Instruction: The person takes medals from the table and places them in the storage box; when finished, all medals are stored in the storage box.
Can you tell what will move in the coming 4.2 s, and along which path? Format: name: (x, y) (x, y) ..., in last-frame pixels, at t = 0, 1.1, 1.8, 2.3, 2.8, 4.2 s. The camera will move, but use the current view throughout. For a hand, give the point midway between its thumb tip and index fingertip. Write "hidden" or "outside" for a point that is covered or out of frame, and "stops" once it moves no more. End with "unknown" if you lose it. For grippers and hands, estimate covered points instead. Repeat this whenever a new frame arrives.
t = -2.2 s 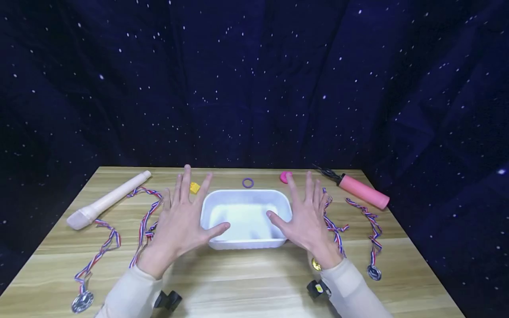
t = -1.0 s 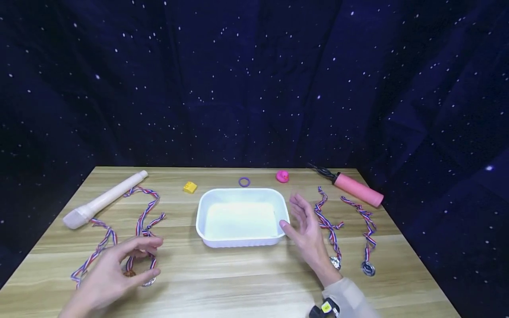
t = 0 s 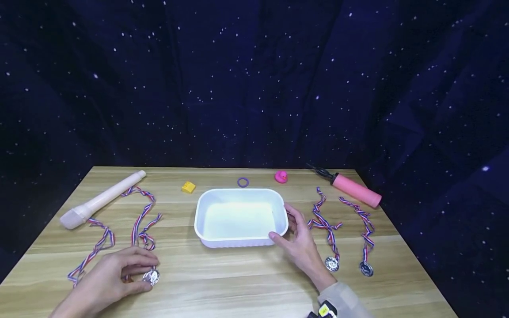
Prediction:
silver medal with striped ribbon: (151, 276) (162, 263) (159, 239) (169, 194) (198, 170) (221, 221)
left hand: (155, 271) (164, 264) (159, 240) (170, 196) (198, 173) (219, 219)

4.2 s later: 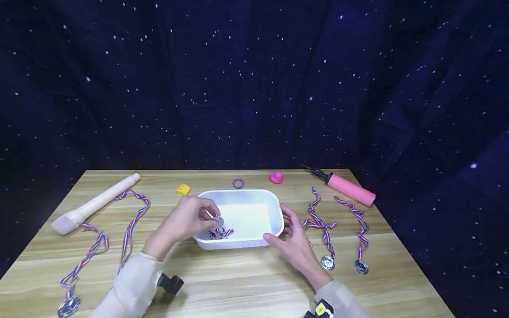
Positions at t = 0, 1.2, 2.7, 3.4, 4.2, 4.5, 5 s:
bronze medal with striped ribbon: (119, 293) (119, 293) (119, 293) (122, 289) (130, 289) (131, 288) (136, 278)
left hand: (215, 221) (212, 214) (131, 264) (129, 286) (135, 286) (137, 286) (141, 279)

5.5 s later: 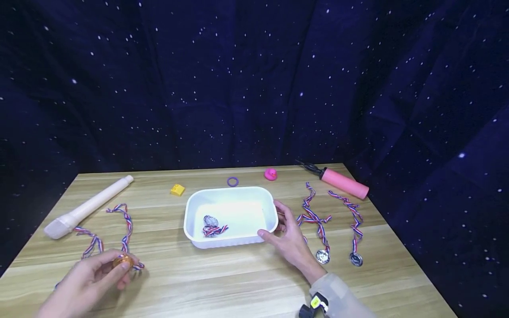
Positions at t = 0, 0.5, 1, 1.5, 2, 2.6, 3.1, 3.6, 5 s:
bronze medal with striped ribbon: (123, 262) (126, 221) (132, 171) (144, 124) (180, 112) (205, 172) (212, 207) (214, 223) (213, 227)
left hand: (132, 262) (133, 222) (138, 175) (150, 128) (184, 115) (205, 175) (210, 207) (210, 218) (186, 188)

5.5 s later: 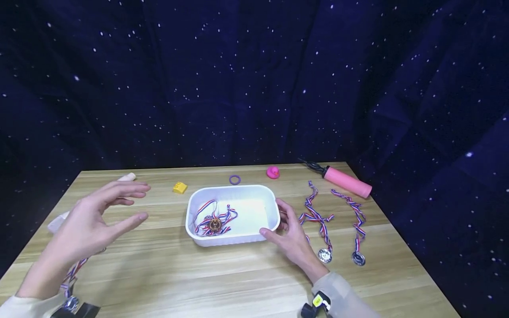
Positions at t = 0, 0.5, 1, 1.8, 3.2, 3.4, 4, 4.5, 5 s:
silver medal with striped ribbon: (70, 303) (70, 303) (72, 301) (75, 300) (90, 269) (99, 259) (117, 212) (133, 159) (172, 135)
left hand: (146, 202) (98, 240) (91, 269) (89, 290) (93, 267) (101, 253) (119, 206) (132, 153) (172, 134)

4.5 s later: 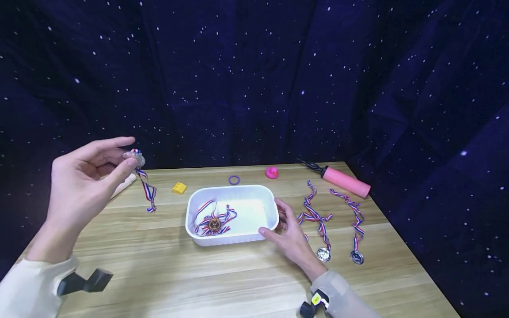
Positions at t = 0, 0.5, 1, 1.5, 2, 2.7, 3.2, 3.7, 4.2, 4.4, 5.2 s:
silver medal with striped ribbon: (134, 160) (171, 136) (203, 167) (208, 200) (207, 218) (204, 229) stops
left hand: (132, 154) (172, 135) (202, 166) (206, 195) (209, 213) (208, 209) (193, 210) (197, 218) stops
right hand: (263, 213) (263, 212) (263, 213) (263, 213) (263, 212) (263, 213) (263, 212) (263, 213) (296, 197) (299, 214) (295, 250)

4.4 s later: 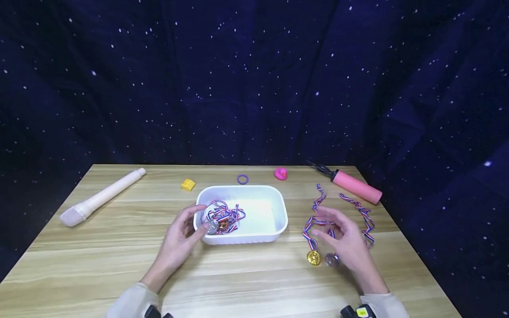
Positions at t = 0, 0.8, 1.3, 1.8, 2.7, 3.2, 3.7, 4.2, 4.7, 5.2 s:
gold medal with striped ribbon: (314, 258) (313, 256) (314, 256) (314, 244) (333, 188) (327, 165) (296, 154) (271, 170) (268, 191) (264, 203)
right hand: (309, 218) (303, 253) (303, 254) (305, 239) (327, 184) (321, 160) (291, 149) (267, 167) (263, 187) (260, 197)

